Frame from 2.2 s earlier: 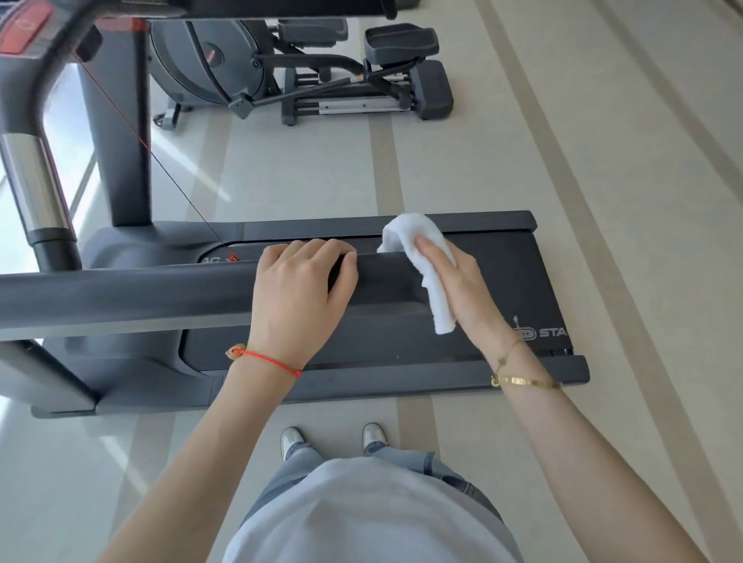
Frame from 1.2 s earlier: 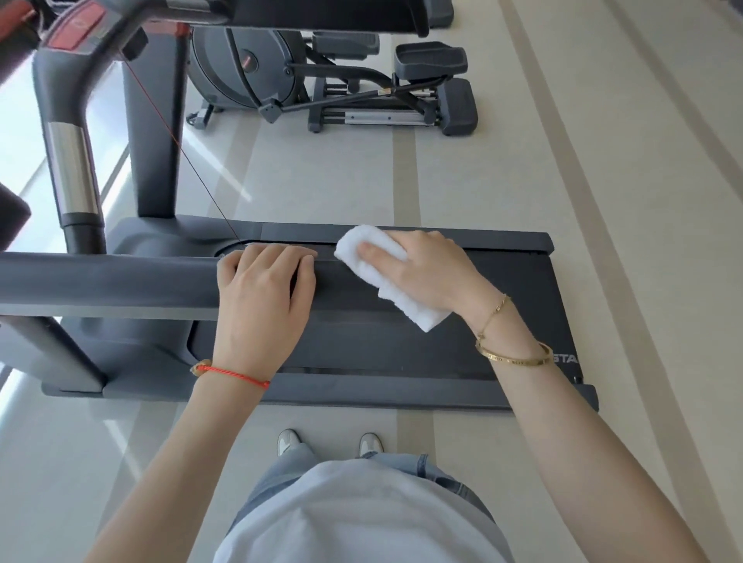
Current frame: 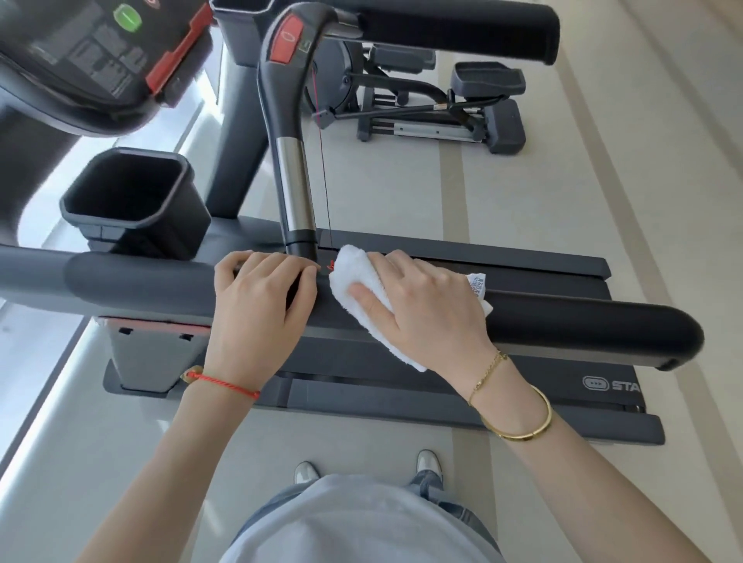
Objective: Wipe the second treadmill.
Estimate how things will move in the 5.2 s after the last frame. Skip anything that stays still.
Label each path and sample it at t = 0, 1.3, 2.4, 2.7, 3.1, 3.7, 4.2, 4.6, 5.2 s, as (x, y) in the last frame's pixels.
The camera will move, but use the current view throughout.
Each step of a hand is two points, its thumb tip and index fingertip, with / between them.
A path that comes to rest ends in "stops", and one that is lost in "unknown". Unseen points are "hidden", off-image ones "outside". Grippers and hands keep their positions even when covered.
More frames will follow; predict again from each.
white cleaning cloth: (377, 302) (159, 273) (159, 177) (151, 171) (143, 171) (165, 170) (184, 181) (186, 172) (146, 168)
left hand: (300, 267)/(310, 278) (64, 237)/(82, 233) (86, 179)/(96, 153) stops
right hand: (359, 276)/(378, 267) (122, 250)/(167, 245) (147, 168)/(139, 129) (134, 164)/(134, 129) (117, 151)/(118, 135) (140, 154)/(149, 140) (156, 163)/(194, 150) (159, 159)/(191, 140) (124, 162)/(132, 140)

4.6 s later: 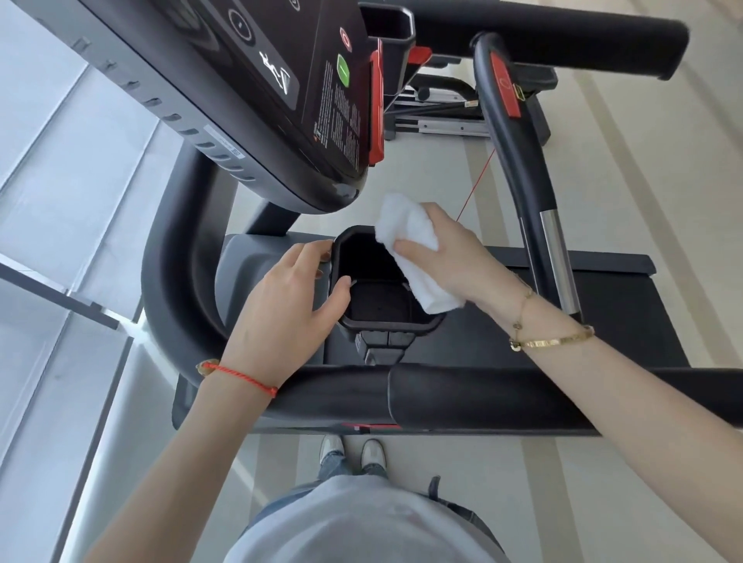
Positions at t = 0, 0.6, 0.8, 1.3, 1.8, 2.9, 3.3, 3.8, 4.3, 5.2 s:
white cleaning cloth: (414, 248) (374, 247) (416, 250) (428, 272) (444, 276) (397, 330) (433, 306) (427, 288) (399, 258) (392, 251)
left hand: (346, 278)/(332, 242) (347, 276)/(334, 240) (348, 276)/(335, 239) (348, 276)/(335, 239) (346, 274)/(332, 240) (325, 264)/(335, 248) (334, 272)/(331, 247) (344, 272)/(333, 240) stops
right hand: (394, 239)/(408, 209) (356, 245)/(349, 214) (396, 246)/(399, 226) (408, 270)/(429, 227) (435, 262)/(431, 220) (376, 335)/(398, 323) (432, 307)/(454, 252) (421, 293)/(441, 234) (397, 263)/(384, 219) (380, 245)/(375, 221)

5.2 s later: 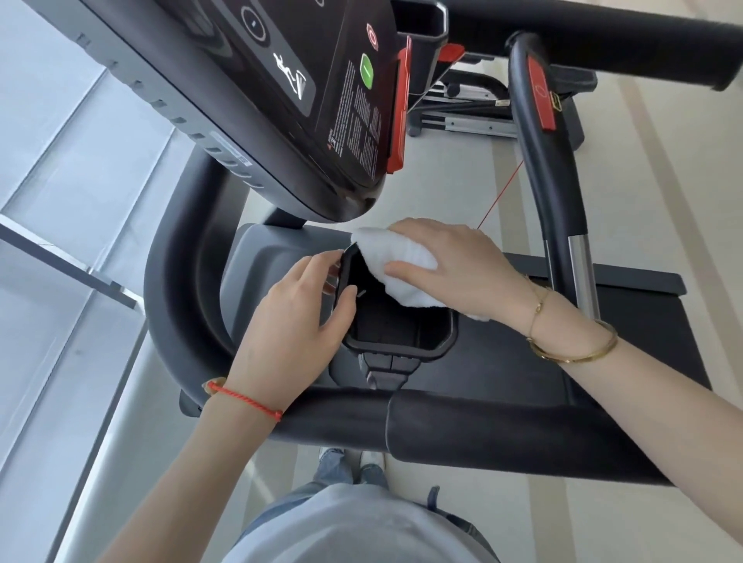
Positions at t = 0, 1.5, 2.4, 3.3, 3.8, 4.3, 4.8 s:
white cleaning cloth: (402, 265) (424, 274) (427, 269) (387, 263) (384, 262) (436, 304) (428, 294)
right hand: (389, 259)/(386, 231) (409, 261)/(407, 233) (411, 260)/(425, 239) (370, 255)/(381, 237) (371, 253)/(376, 235) (424, 293)/(450, 264) (425, 288)/(431, 230)

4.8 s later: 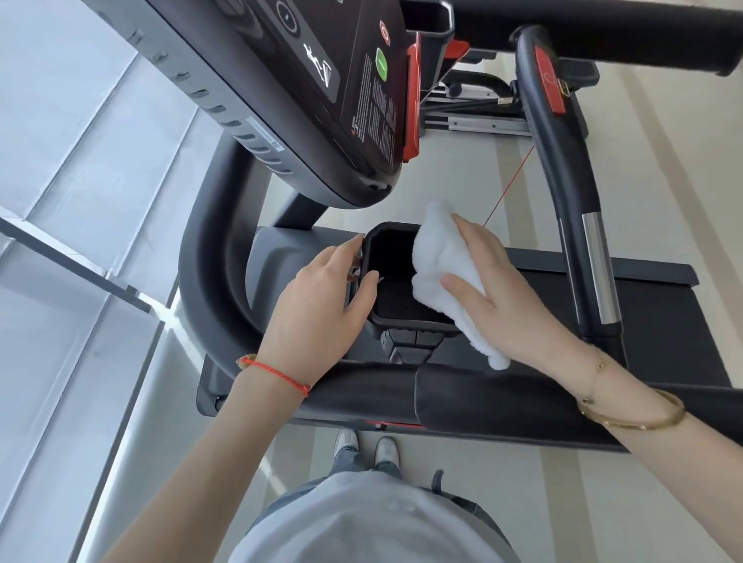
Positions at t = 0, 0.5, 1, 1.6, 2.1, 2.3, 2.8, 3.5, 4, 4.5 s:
white cleaning cloth: (448, 276) (383, 255) (378, 267) (442, 249) (448, 258) (456, 289) (423, 340) (401, 331) (461, 324) (442, 284)
left hand: (372, 271)/(361, 232) (350, 294)/(349, 273) (357, 295)/(350, 289) (378, 264)/(373, 214) (378, 253)/(385, 216) (377, 253)/(384, 218) (379, 255)/(387, 219) (377, 248)/(387, 217) stops
right hand: (445, 270)/(449, 215) (379, 254)/(348, 232) (379, 271)/(348, 242) (426, 231)/(426, 223) (439, 239)/(451, 223) (447, 281)/(462, 259) (410, 356)/(410, 315) (371, 324)/(412, 330) (458, 314)/(472, 307) (429, 291)/(470, 238)

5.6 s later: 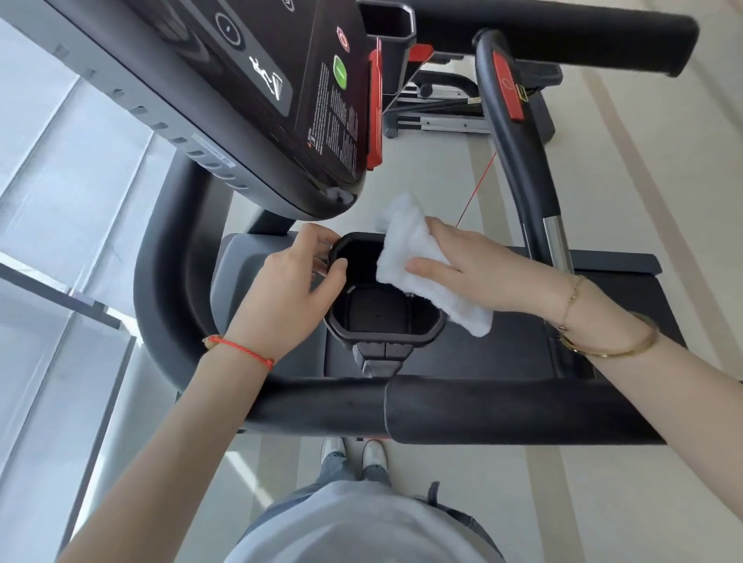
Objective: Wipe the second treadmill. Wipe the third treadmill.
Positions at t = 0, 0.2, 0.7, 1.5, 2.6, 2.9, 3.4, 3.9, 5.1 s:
white cleaning cloth: (420, 262) (372, 256) (404, 259) (427, 297) (380, 336) (427, 328) (392, 331) (519, 373) outside
left hand: (343, 260)/(338, 240) (344, 260)/(336, 241) (344, 260)/(340, 239) (343, 258)/(342, 238) (342, 260)/(342, 239) (342, 260)/(342, 240) (341, 261)/(341, 241) (387, 322)/(395, 289) outside
right hand: (405, 261)/(404, 236) (349, 255)/(371, 243) (376, 256)/(397, 250) (407, 288)/(429, 264) (331, 339)/(372, 337) (417, 363)/(411, 330) (365, 354)/(401, 337) (511, 378)/(519, 334) outside

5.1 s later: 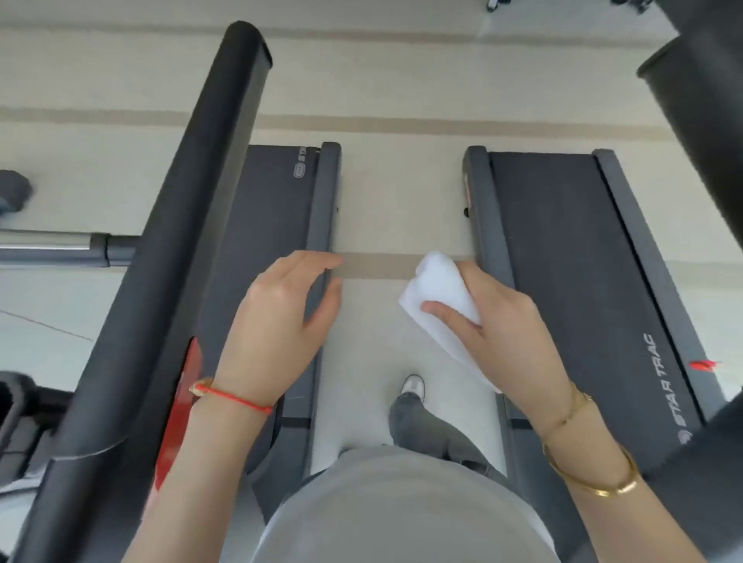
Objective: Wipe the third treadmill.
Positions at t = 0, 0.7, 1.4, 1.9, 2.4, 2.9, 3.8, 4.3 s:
white cleaning cloth: (443, 309) (616, 210) (722, 142) outside outside outside (717, 69) (708, 56)
left hand: (332, 284)/(339, 262) (566, 160)/(576, 153) (710, 93)/(728, 96) outside outside (718, 44)/(726, 50) (705, 44)/(701, 63) (693, 36)/(703, 49)
right hand: (428, 302)/(446, 285) (612, 193)/(625, 193) (728, 122)/(740, 146) outside outside outside (733, 43)/(722, 81) (729, 29)/(712, 66)

